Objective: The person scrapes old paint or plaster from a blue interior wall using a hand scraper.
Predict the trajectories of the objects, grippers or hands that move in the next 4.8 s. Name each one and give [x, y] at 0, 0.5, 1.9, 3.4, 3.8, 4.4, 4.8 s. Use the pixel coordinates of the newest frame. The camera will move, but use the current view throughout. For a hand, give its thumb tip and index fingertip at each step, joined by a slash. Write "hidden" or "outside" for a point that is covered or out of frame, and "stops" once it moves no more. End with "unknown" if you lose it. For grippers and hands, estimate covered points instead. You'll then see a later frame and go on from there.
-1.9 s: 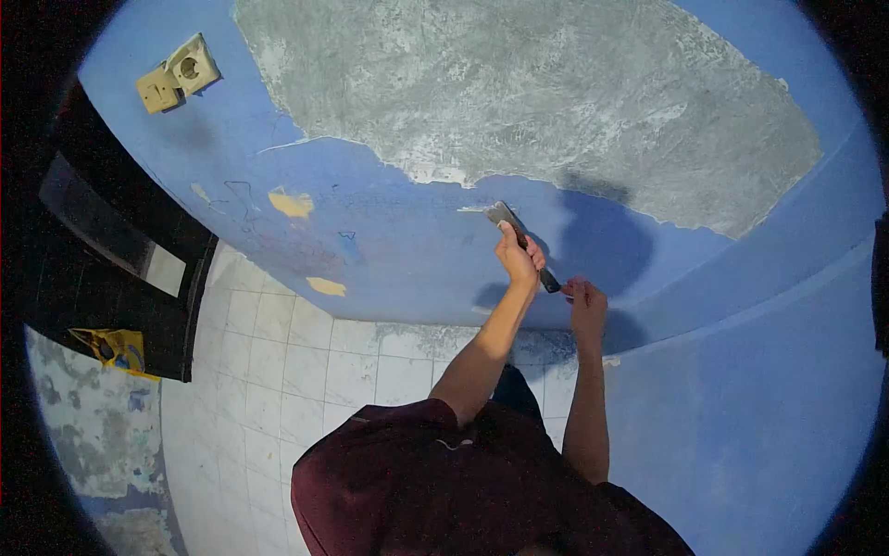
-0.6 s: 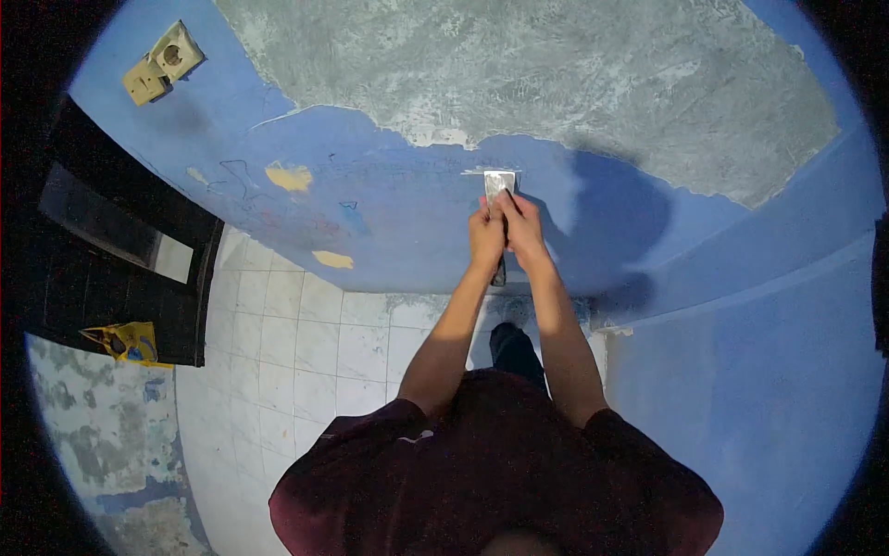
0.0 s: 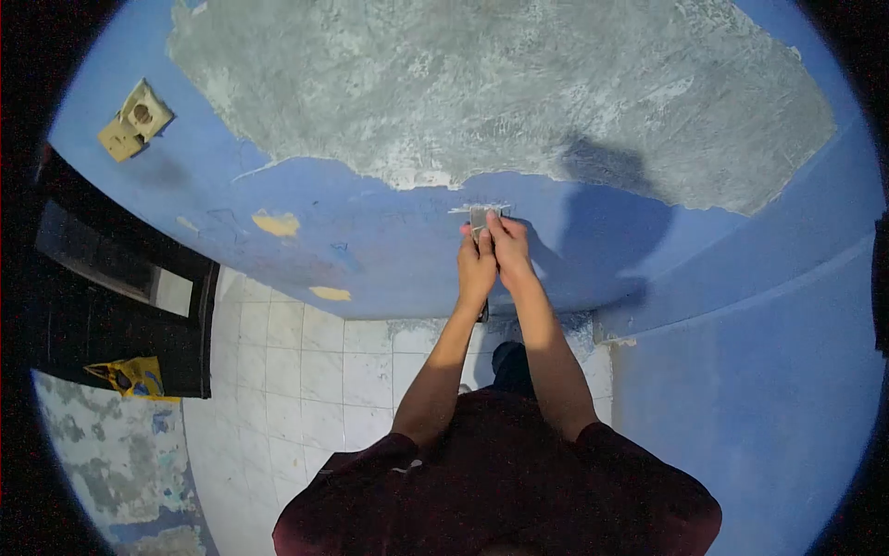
metal hand scraper with black handle: [483, 259] [485, 257] [508, 255] [520, 242] [517, 254] [487, 265] [494, 261]
left hand: [482, 230]/[488, 238] [488, 228]/[493, 237] [503, 230]/[515, 250] [486, 216]/[518, 241] [490, 223]/[517, 248] [487, 228]/[496, 242] [491, 229]/[496, 237]
right hand: [489, 213]/[473, 223] [492, 209]/[476, 221] [501, 218]/[502, 230] [565, 244]/[558, 254] [548, 243]/[542, 246] [494, 213]/[483, 232] [495, 213]/[483, 227]

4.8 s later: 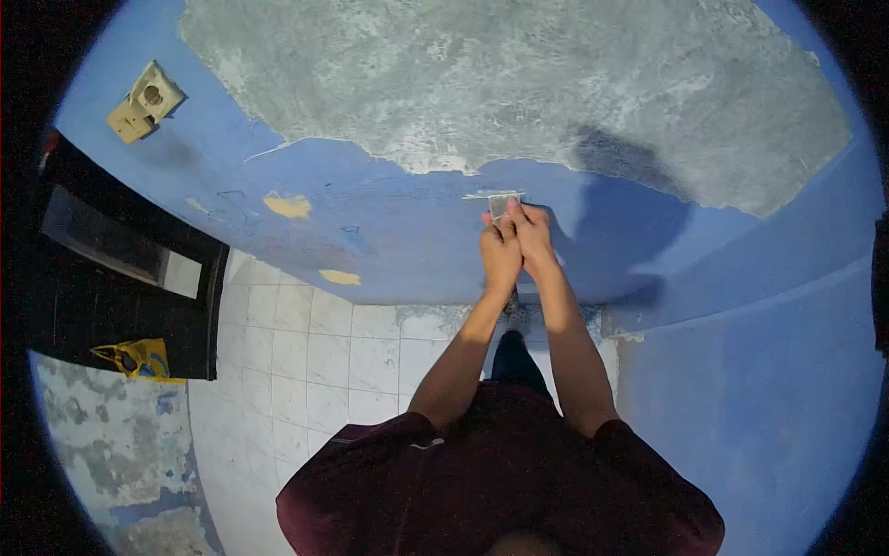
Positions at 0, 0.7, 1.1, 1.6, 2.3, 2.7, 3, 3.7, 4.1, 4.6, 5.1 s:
metal hand scraper with black handle: [507, 249] [502, 246] [502, 245] [530, 243] [519, 247] [503, 248] [500, 247] [501, 244] [510, 247] [505, 244] [519, 244]
left hand: [505, 217]/[510, 225] [504, 214]/[509, 227] [508, 213]/[512, 223] [517, 210]/[535, 231] [515, 213]/[525, 234] [505, 214]/[509, 223] [504, 214]/[507, 218] [506, 212]/[509, 220] [510, 214]/[518, 224] stops
right hand: [510, 201]/[497, 215] [509, 199]/[499, 216] [515, 197]/[502, 213] [536, 216]/[545, 235] [547, 236]/[540, 235] [515, 203]/[493, 216] [514, 200]/[495, 218] [516, 199]/[492, 214] [516, 204]/[506, 214] [516, 203]/[512, 209] [520, 201]/[517, 207]

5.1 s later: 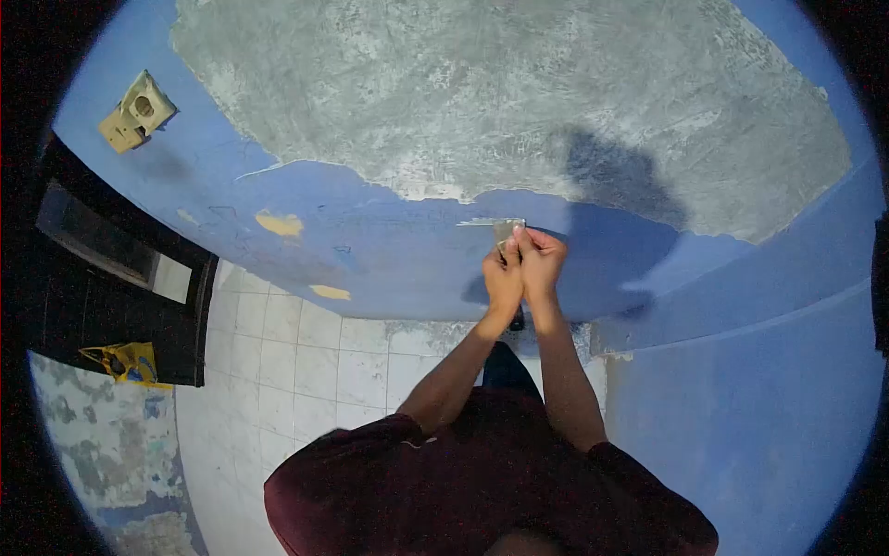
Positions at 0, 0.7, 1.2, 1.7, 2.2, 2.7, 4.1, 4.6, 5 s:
metal hand scraper with black handle: [513, 272] [526, 273] [477, 281] [474, 279] [474, 275] [480, 269] [499, 277] [478, 282] [476, 277]
left hand: [508, 241]/[514, 250] [509, 237]/[525, 261] [471, 240]/[483, 264] [468, 241]/[483, 259] [468, 242]/[486, 261] [470, 237]/[489, 255] [478, 239]/[500, 261] [473, 243]/[488, 263] [470, 241]/[485, 255]
right hand: [515, 229]/[512, 235] [583, 279]/[585, 277] [494, 244]/[489, 244] [473, 228]/[463, 237] [473, 228]/[465, 239] [477, 225]/[468, 235] [539, 257]/[533, 264] [478, 232]/[468, 242] [479, 229]/[465, 238]

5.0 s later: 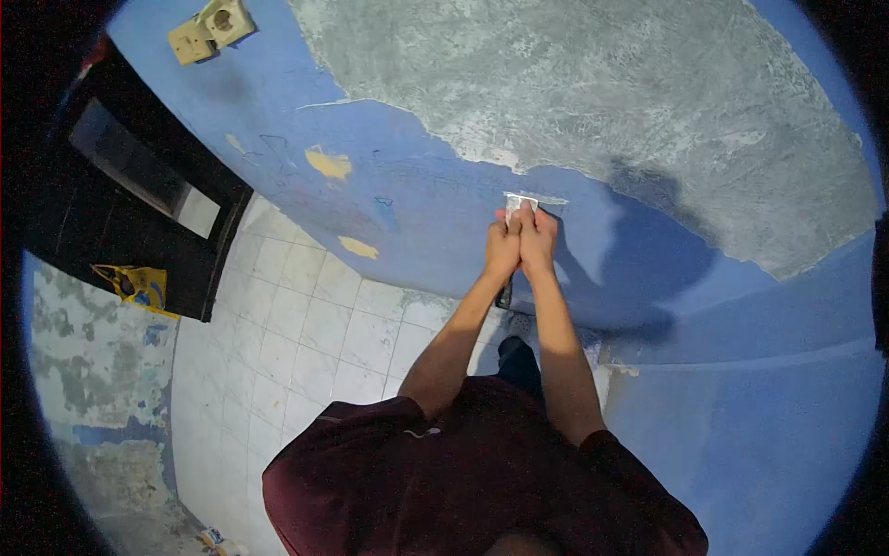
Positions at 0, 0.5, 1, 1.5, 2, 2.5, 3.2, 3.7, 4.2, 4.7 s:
metal hand scraper with black handle: [513, 249] [521, 246] [509, 244] [534, 250] [532, 243] [507, 247] [514, 244] [504, 244] [525, 247] [534, 242]
right hand: [525, 203]/[509, 210] [525, 199]/[516, 211] [522, 200]/[510, 208] [544, 218]/[549, 243] [549, 233]/[544, 242] [513, 204]/[502, 212] [516, 199]/[505, 210] [516, 202]/[504, 211] [522, 204]/[523, 219] [568, 232]/[568, 244]

